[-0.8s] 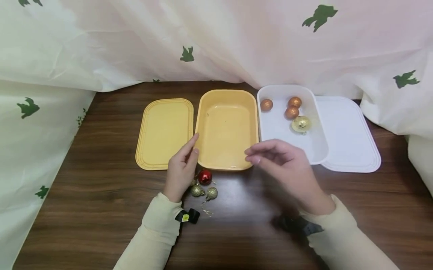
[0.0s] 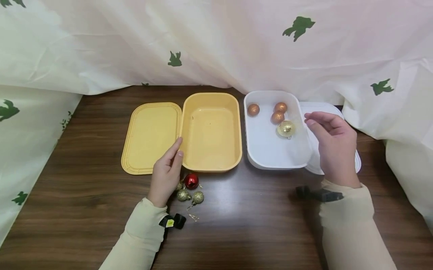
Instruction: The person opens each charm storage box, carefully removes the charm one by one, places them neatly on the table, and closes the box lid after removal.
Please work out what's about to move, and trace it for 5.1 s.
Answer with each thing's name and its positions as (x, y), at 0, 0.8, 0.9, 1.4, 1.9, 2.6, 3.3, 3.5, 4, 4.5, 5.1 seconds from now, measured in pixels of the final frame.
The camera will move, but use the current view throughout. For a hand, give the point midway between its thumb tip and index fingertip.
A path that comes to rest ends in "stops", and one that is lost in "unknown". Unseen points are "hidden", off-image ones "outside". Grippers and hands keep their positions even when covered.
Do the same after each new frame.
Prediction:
large shiny gold bauble: (286, 129) (286, 129) (286, 129) (286, 129) (286, 129) (286, 129) (286, 129) (286, 129) (286, 129) (286, 129) (286, 140)
left hand: (184, 145) (183, 144) (183, 144) (182, 144) (189, 141) (251, 115) (288, 83) (293, 77) (294, 85) (302, 109) (298, 126)
right hand: (316, 115) (311, 125) (311, 126) (309, 128) (310, 128) (310, 125) (309, 125) (309, 125) (308, 126) stops

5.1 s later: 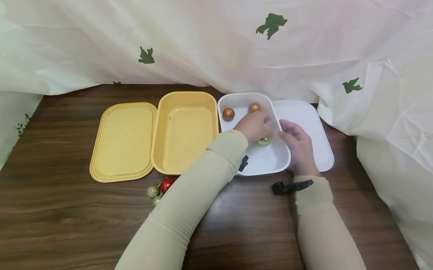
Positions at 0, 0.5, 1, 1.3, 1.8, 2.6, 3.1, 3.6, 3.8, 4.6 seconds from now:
large shiny gold bauble: (264, 140) (268, 137) (267, 143) (271, 153) (271, 150) (270, 146) (285, 144) (266, 175) (256, 187) (242, 189)
left hand: (275, 125) (272, 137) (273, 128) (275, 138) (273, 145) (276, 147) (287, 146) (271, 179) (261, 191) (248, 194)

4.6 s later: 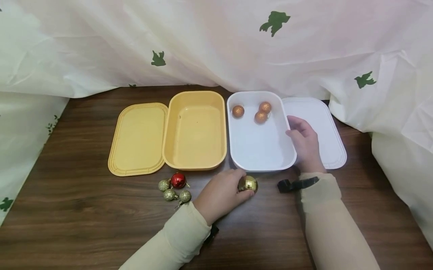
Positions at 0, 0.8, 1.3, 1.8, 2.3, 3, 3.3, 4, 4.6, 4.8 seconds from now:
orange glitter bauble: (260, 117) (260, 117) (260, 117) (260, 117) (263, 118) (266, 119) (267, 119) (273, 126) (281, 118) (284, 118)
left hand: (254, 189) (249, 188) (250, 173) (267, 132) (286, 95) (272, 99) (272, 116) (279, 123) (287, 117) (290, 117)

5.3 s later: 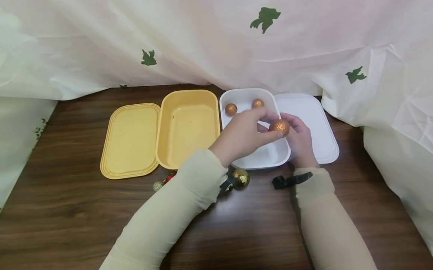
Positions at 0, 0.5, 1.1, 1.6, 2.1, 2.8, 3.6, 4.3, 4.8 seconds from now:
orange glitter bauble: (279, 128) (266, 154) (244, 193) (236, 192) (225, 186) (225, 180) stops
left hand: (287, 128) (272, 157) (250, 196) (239, 196) (228, 189) (230, 182) (229, 183) (243, 136) (257, 109)

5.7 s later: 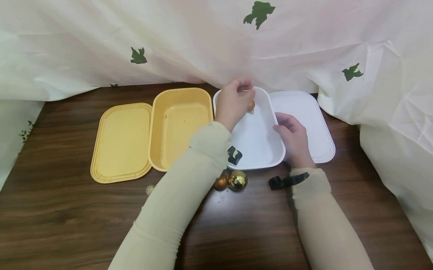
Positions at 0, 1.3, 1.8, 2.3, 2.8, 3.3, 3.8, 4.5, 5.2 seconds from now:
orange glitter bauble: (251, 106) (257, 108) (261, 114) (262, 111) (265, 104) (269, 117) (237, 154) (206, 184) (201, 185)
left hand: (256, 84) (261, 108) (265, 112) (267, 108) (272, 103) (275, 116) (243, 155) (211, 185) (205, 189)

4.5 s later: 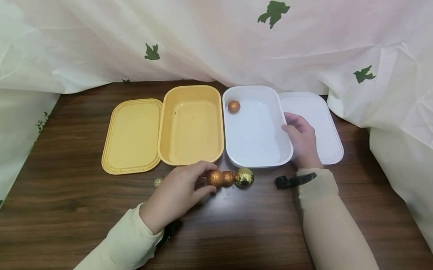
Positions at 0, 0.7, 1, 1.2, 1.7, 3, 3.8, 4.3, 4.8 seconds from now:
orange glitter bauble: (233, 106) (233, 106) (233, 106) (233, 106) (237, 103) (271, 130) (265, 125) (266, 116) (266, 116)
left hand: (220, 181) (213, 185) (211, 186) (212, 185) (212, 183) (218, 179) (239, 151) (257, 128) (272, 100)

